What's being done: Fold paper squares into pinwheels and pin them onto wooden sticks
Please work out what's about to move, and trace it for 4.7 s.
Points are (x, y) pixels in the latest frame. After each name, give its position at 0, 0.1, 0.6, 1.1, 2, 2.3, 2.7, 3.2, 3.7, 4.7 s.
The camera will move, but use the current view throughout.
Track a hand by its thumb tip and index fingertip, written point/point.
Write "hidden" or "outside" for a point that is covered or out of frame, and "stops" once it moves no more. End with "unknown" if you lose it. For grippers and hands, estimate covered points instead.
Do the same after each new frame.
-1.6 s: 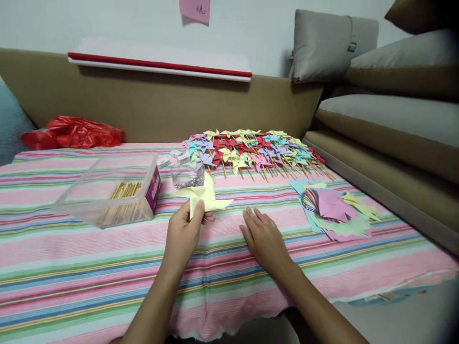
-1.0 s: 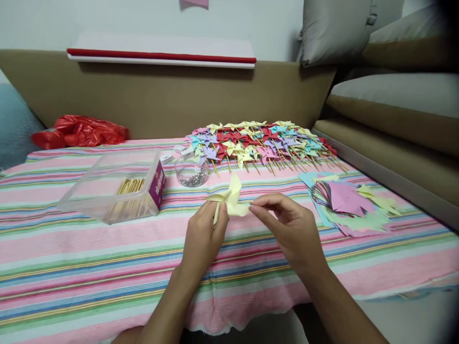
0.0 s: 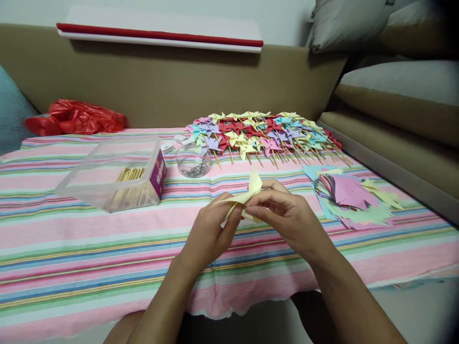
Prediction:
yellow paper pinwheel: (247, 196) (248, 197) (249, 197) (253, 198) (252, 181) (281, 170) (296, 170) (298, 168) (343, 192) (436, 213)
wooden stick: hidden hidden hidden hidden hidden hidden hidden (121, 96) (304, 192) (371, 237)
left hand: (241, 210)/(244, 222) (241, 210)/(245, 222) (239, 210)/(244, 222) (241, 211)/(246, 222) (224, 195)/(227, 196) (98, 154)/(113, 161) unknown
right hand: (247, 208)/(245, 207) (248, 209)/(246, 208) (246, 207)/(254, 204) (245, 204)/(248, 190) (251, 181)/(249, 167) (288, 170)/(284, 158) (308, 171)/(302, 159) (317, 165)/(306, 156) (373, 179)/(340, 169) (450, 197)/(388, 192)

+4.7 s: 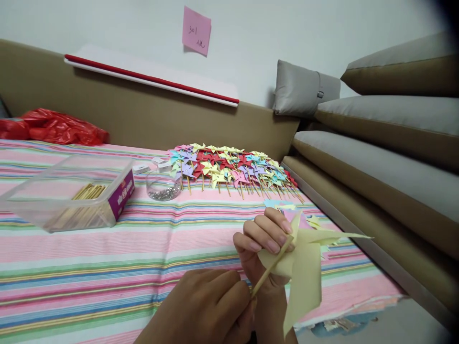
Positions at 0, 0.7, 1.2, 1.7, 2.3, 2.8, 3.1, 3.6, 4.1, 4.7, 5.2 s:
yellow paper pinwheel: (301, 250) (291, 248) (283, 246) (254, 235) (148, 184) (161, 183) (224, 165) (219, 174) stops
wooden stick: (271, 269) (262, 263) (248, 260) (235, 257) (160, 221) (177, 216) (232, 189) (226, 191) (226, 191) hidden hidden
pink pinwheel paper: (296, 219) (296, 219) (296, 219) (296, 219) (296, 219) (296, 219) (296, 219) (296, 219) (290, 220) (295, 219) (308, 221)
left hand: (245, 297)/(240, 325) (224, 291)/(229, 318) unknown
right hand: (291, 239)/(284, 233) (279, 223)/(273, 231) (269, 222)/(265, 229) (253, 223)/(246, 196) (159, 255)/(155, 288) (192, 233)/(186, 253) (232, 192)/(229, 200) (229, 199)/(231, 198) (280, 221)/(286, 209) (295, 227)/(291, 227) (308, 219)/(306, 224)

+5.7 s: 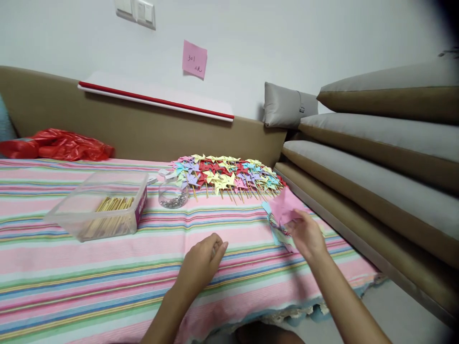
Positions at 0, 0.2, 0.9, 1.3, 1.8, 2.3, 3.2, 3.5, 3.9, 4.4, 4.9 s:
pink pinwheel paper: (285, 205) (220, 218) (193, 222) (204, 220) (209, 222) (212, 223) (221, 233) (223, 226) (219, 229) (201, 226) (204, 227)
left hand: (227, 242)/(223, 252) (219, 227)/(218, 220) (195, 223)/(190, 220) (207, 228)/(202, 220) (214, 231)/(206, 224) (215, 234)/(209, 234) (219, 240)/(214, 226) (226, 238)/(221, 235) (220, 233)/(221, 235) (200, 226)/(199, 230) (205, 227)/(203, 234)
right hand: (293, 208)/(296, 210) (233, 214)/(232, 215) (207, 246)/(203, 234) (216, 232)/(214, 232) (216, 231)/(216, 234) (218, 230)/(237, 208) (223, 231)/(227, 216) (226, 225)/(226, 216) (222, 228)/(222, 219) (220, 243)/(223, 215) (212, 239)/(209, 240)

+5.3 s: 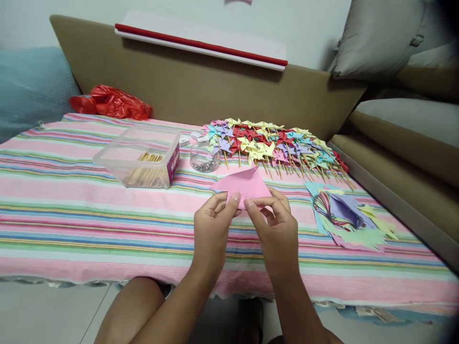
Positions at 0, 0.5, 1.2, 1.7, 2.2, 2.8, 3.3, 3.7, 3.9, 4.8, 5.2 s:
pink pinwheel paper: (242, 189) (245, 189) (258, 201) (266, 196) (255, 198) (232, 190) (231, 191) (240, 193) (243, 194) (246, 194) (251, 204)
left hand: (243, 194)/(240, 201) (246, 196)/(244, 202) (252, 206)/(240, 188) (262, 205)/(257, 197) (252, 198)/(249, 208) (228, 186)/(230, 191) (228, 187)/(225, 196) (238, 194)/(229, 210) (241, 196)/(233, 211) (246, 196)/(237, 215) (251, 205)/(243, 219)
right hand: (250, 202)/(251, 205) (250, 200)/(250, 204) (256, 206)/(253, 201) (259, 193)/(252, 191) (250, 199)/(246, 197) (256, 199)/(274, 182) (235, 214)/(233, 211) (248, 201)/(246, 206) (246, 201)/(247, 205) (246, 201)/(256, 202) (251, 206)/(250, 200)

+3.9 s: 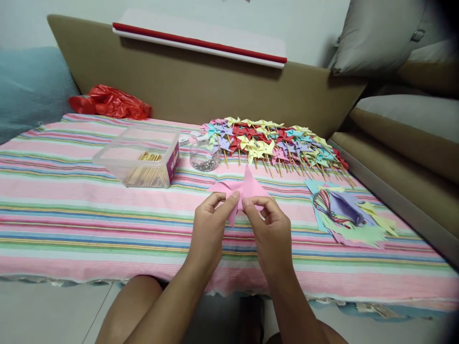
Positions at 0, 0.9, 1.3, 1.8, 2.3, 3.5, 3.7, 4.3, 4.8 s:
pink pinwheel paper: (242, 192) (245, 192) (250, 202) (261, 195) (249, 199) (239, 194) (240, 194) stops
left hand: (240, 194)/(232, 209) (245, 195)/(236, 213) (250, 203)/(242, 218) (256, 204)/(247, 193) (249, 196)/(243, 214) (242, 194)/(234, 213) (244, 196)/(237, 214) (246, 196)/(239, 217) (246, 197)/(232, 219)
right hand: (245, 199)/(246, 204) (245, 199)/(255, 201) (250, 204)/(249, 198) (261, 194)/(260, 195) (247, 198)/(247, 196) (251, 202)/(251, 203) (252, 201)/(253, 203) (248, 202)/(251, 204) (247, 203)/(250, 206)

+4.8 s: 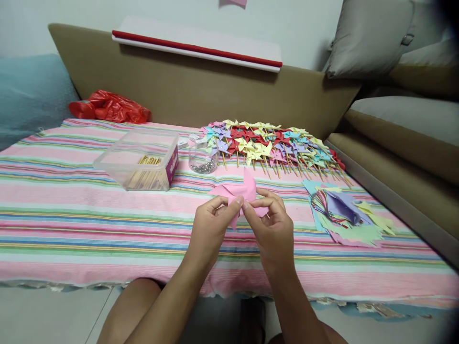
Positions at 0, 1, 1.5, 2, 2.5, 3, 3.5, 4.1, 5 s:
pink pinwheel paper: (242, 196) (93, 157) (97, 160) (100, 160) (137, 158) (197, 167) (214, 171) (221, 176) (247, 186)
small metal pin: hidden hidden hidden hidden hidden (263, 199) (259, 194) (254, 187) (245, 194)
left hand: (243, 198)/(231, 220) (90, 153)/(78, 145) (92, 157)/(85, 148) (91, 154)/(87, 147) (134, 156)/(137, 167) (198, 169)/(189, 189) (216, 175)/(204, 192) (222, 179)/(214, 196) (245, 189)/(228, 207)
right hand: (245, 205)/(248, 207) (194, 164)/(197, 164) (194, 168)/(197, 165) (190, 167)/(194, 166) (230, 167)/(227, 169) (255, 197)/(257, 194) (254, 209)/(250, 198) (257, 191)/(256, 190) (248, 195)/(248, 195)

